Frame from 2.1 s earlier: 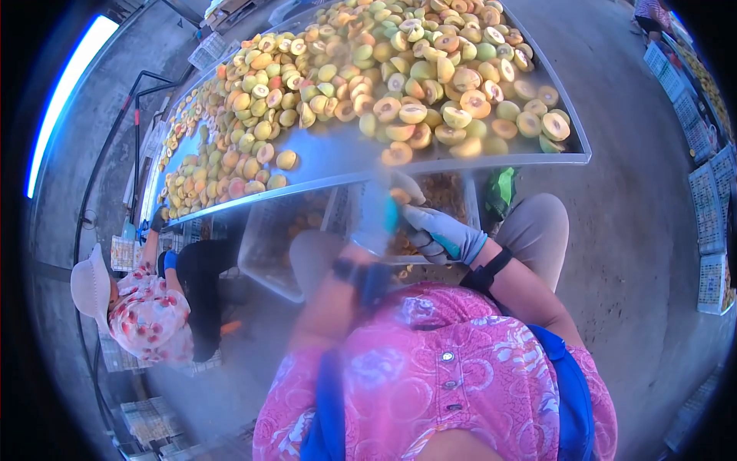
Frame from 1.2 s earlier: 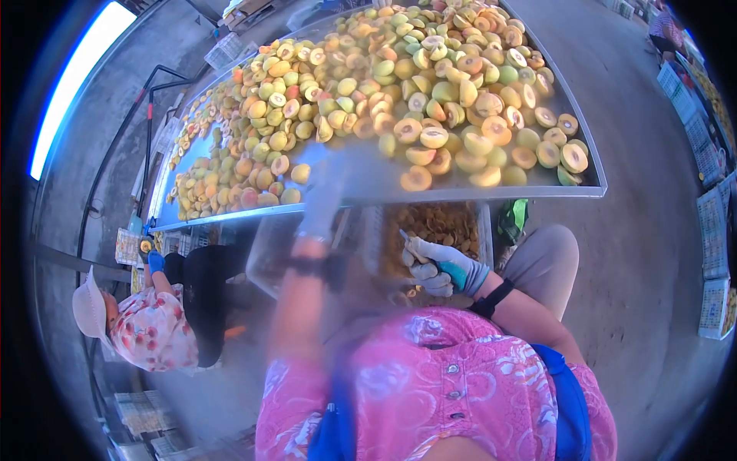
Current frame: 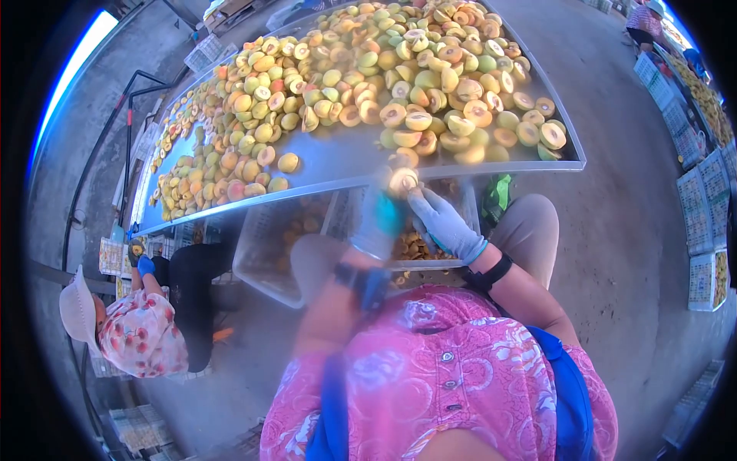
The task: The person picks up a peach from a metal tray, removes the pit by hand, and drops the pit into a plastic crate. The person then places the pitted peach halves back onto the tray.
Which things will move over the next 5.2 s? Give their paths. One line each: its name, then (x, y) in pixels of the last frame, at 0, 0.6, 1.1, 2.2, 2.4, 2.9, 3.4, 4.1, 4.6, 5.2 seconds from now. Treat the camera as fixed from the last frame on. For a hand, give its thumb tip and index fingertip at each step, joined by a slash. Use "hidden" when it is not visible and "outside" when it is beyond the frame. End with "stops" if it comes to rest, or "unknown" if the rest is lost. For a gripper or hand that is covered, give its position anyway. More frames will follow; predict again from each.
small pitting knife: (410, 192) (410, 197) (405, 206) (397, 221) (399, 218) (408, 203) (408, 195) hidden hidden hidden
orange peach half: (404, 158) (404, 158) (404, 158) (404, 158) (404, 158) (395, 149) (393, 183) (399, 191) (395, 194) (395, 196)
left hand: (384, 169)/(402, 162) (390, 173)/(408, 169) (381, 167)/(408, 181) (302, 179)/(299, 175) (376, 164)/(355, 145) (402, 155)/(388, 136) (369, 171)/(389, 165) (381, 183)/(398, 173) (366, 175)/(397, 182) (372, 177)/(396, 184)
right hand: (413, 198)/(405, 202) (414, 200)/(406, 207) (410, 209)/(402, 228) (405, 221)/(397, 235) (405, 222)/(398, 237) (415, 208)/(405, 228) (410, 205)/(400, 209) (405, 207)/(397, 216) (399, 213)/(392, 226) (398, 217)/(386, 231)

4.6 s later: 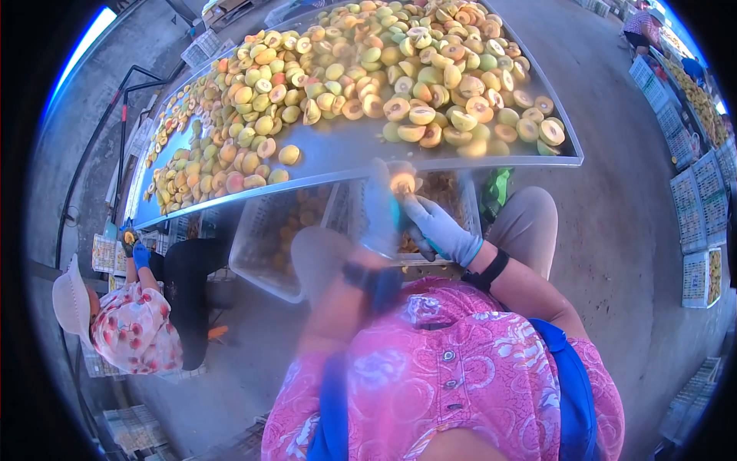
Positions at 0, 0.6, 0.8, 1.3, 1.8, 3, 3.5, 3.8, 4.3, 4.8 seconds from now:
small pitting knife: hidden hidden hidden hidden hidden (413, 201) (401, 193) (399, 189) (398, 181) (417, 176)
orange peach half: (402, 183) (402, 185) (405, 184) (399, 190) (402, 188) (313, 196) hidden hidden hidden hidden
yellow-orange peach halves: hidden hidden hidden hidden hidden hidden hidden (313, 114) (364, 139) (396, 165)
left hand: (375, 163)/(404, 171) (380, 165)/(403, 173) (387, 170)/(403, 171) (374, 166)/(401, 176) (378, 160)/(407, 182) (301, 177)/(308, 176) (304, 113)/(295, 99) (313, 120)/(305, 102) (369, 136)/(368, 131) (375, 152)/(393, 147)
right hand: (407, 201)/(398, 215) (407, 205)/(393, 220) (409, 205)/(395, 220) (404, 203)/(394, 223) (407, 203)/(403, 222) (412, 203)/(410, 218) (406, 193)/(399, 212) (403, 188)/(397, 208) (404, 184)/(398, 204) (419, 186)/(407, 192)

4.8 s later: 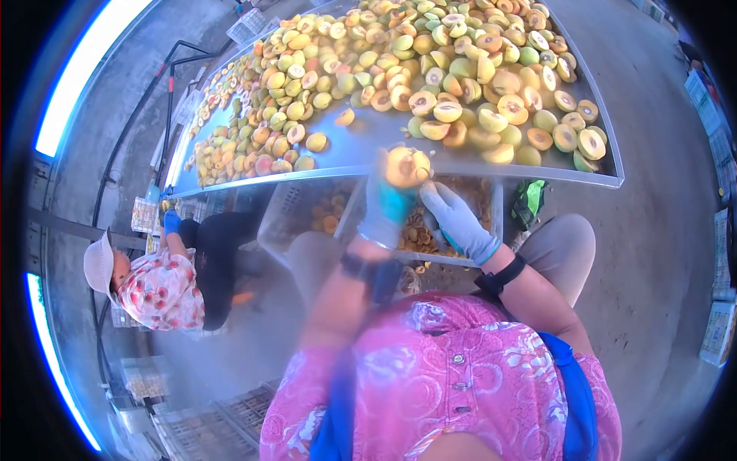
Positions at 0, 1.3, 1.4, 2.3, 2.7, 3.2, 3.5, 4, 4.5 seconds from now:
small pitting knife: (426, 182) hidden hidden hidden hidden (418, 198) hidden hidden hidden
yellow-orange peach halves: (407, 167) (436, 180) (435, 180) (437, 178) (433, 175) (394, 185) (391, 192) (386, 209) (382, 193)
left hand: (384, 152)/(406, 148) (411, 152)/(438, 157) (410, 153)/(439, 158) (414, 159)/(435, 161) (411, 160)/(427, 156) (385, 179)/(396, 166) (360, 183)/(389, 174) (368, 194)/(397, 190) (353, 186)/(386, 175)
right hand: (425, 193)/(416, 197) (443, 199)/(430, 214) (442, 201)/(428, 217) (439, 196)/(427, 214) (436, 195)/(423, 206) (418, 213)/(425, 209) (404, 223)/(417, 214) (403, 230)/(416, 223) (390, 218)/(400, 215)

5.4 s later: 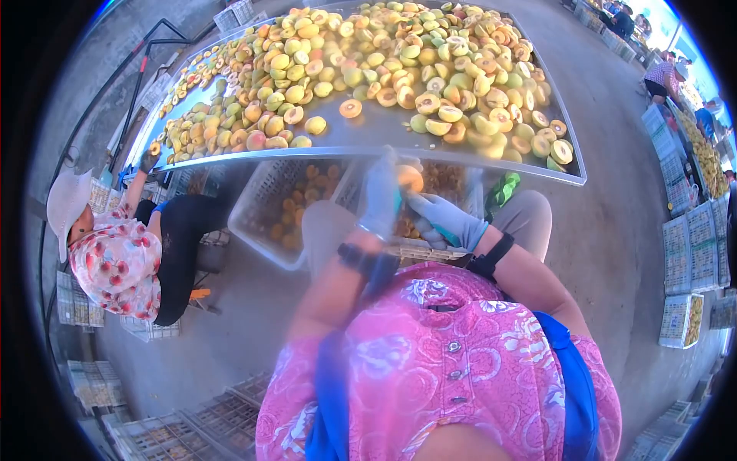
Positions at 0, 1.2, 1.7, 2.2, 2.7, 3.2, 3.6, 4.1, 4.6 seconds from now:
small pitting knife: hidden (426, 201) (424, 209) (420, 178) (425, 168) (425, 174) hidden hidden hidden
orange peach half: (351, 108) (351, 108) (361, 116) (391, 134) (414, 156) (414, 167) (412, 167) (413, 175) (413, 187)
left hand: (390, 150)/(412, 166) (341, 114)/(326, 107) (362, 118)/(351, 106) (369, 119)/(388, 123) (397, 151)/(417, 154) (398, 168)/(415, 153) (395, 156)/(410, 154) (389, 145)/(414, 162) (400, 151)/(418, 180)
right hand: (410, 194)/(407, 211) (422, 207)/(425, 203) (419, 217)/(419, 214) (420, 182)/(414, 190) (425, 176)/(417, 183) (427, 180)/(418, 186) (422, 181)/(412, 193) (419, 187)/(409, 206) (418, 197)/(417, 214)

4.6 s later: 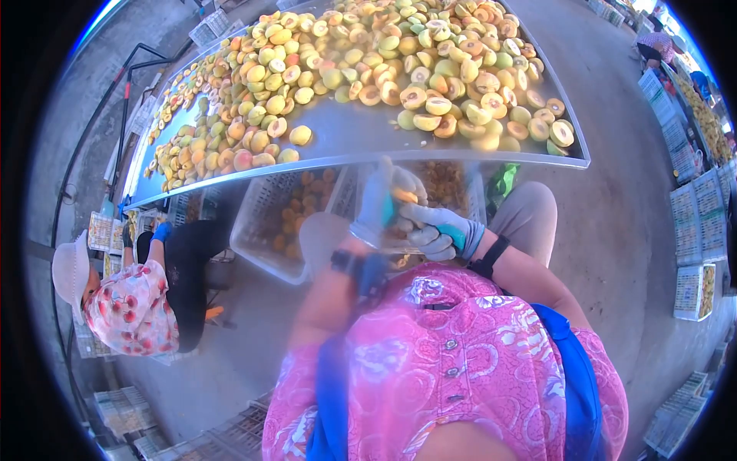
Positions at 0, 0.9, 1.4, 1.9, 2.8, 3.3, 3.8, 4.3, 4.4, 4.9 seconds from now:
small pitting knife: hidden (427, 185) (435, 184) (427, 169) hidden hidden hidden hidden hidden (415, 206)
yellow-green peach half: (408, 120) (408, 118) (401, 123) (402, 164) (408, 171) (408, 175) (399, 188) (404, 197) (398, 192) hidden
left hand: (384, 161)/(408, 189) (418, 129)/(406, 102) (404, 131)/(400, 115) (387, 154)/(403, 149) (399, 156)/(412, 152) (393, 165)/(404, 162) (370, 157)/(405, 173) (386, 161)/(412, 192) (376, 159)/(409, 188) (327, 161)/(318, 153)
right hand: (409, 208)/(410, 226) (428, 183)/(422, 200) (435, 186)/(421, 198) (430, 184)/(420, 188) (423, 188)/(420, 187) (414, 195)/(407, 190) (408, 201)/(401, 211) (410, 206)/(407, 230) (409, 203)/(406, 227) (424, 208)/(423, 225)

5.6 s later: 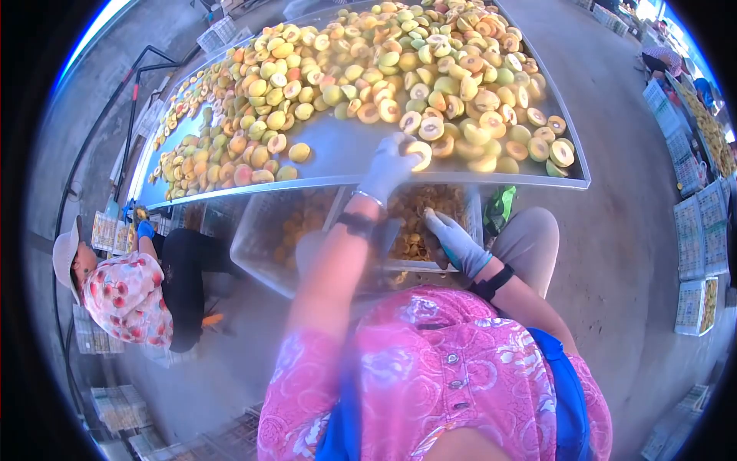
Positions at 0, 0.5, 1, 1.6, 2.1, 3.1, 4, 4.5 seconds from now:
small pitting knife: (428, 212) (423, 191) hidden hidden hidden hidden hidden hidden
yellow peach half: (417, 156) (408, 181) (411, 190) (387, 221) (400, 215) (403, 234) hidden hidden
left hand: (418, 157)/(409, 137) (390, 167)/(407, 167) (408, 182)/(415, 174) (364, 195)/(391, 208) (380, 188)/(405, 200) (393, 198)/(413, 229) (380, 140)/(374, 114) (399, 141)/(399, 120)
right hand: (427, 214)/(417, 224) (422, 201)/(413, 204) (419, 208)/(412, 214) (395, 237)/(387, 251) (410, 225)/(400, 246) (404, 252)/(393, 264) (420, 205)/(415, 226) (426, 202)/(418, 222)

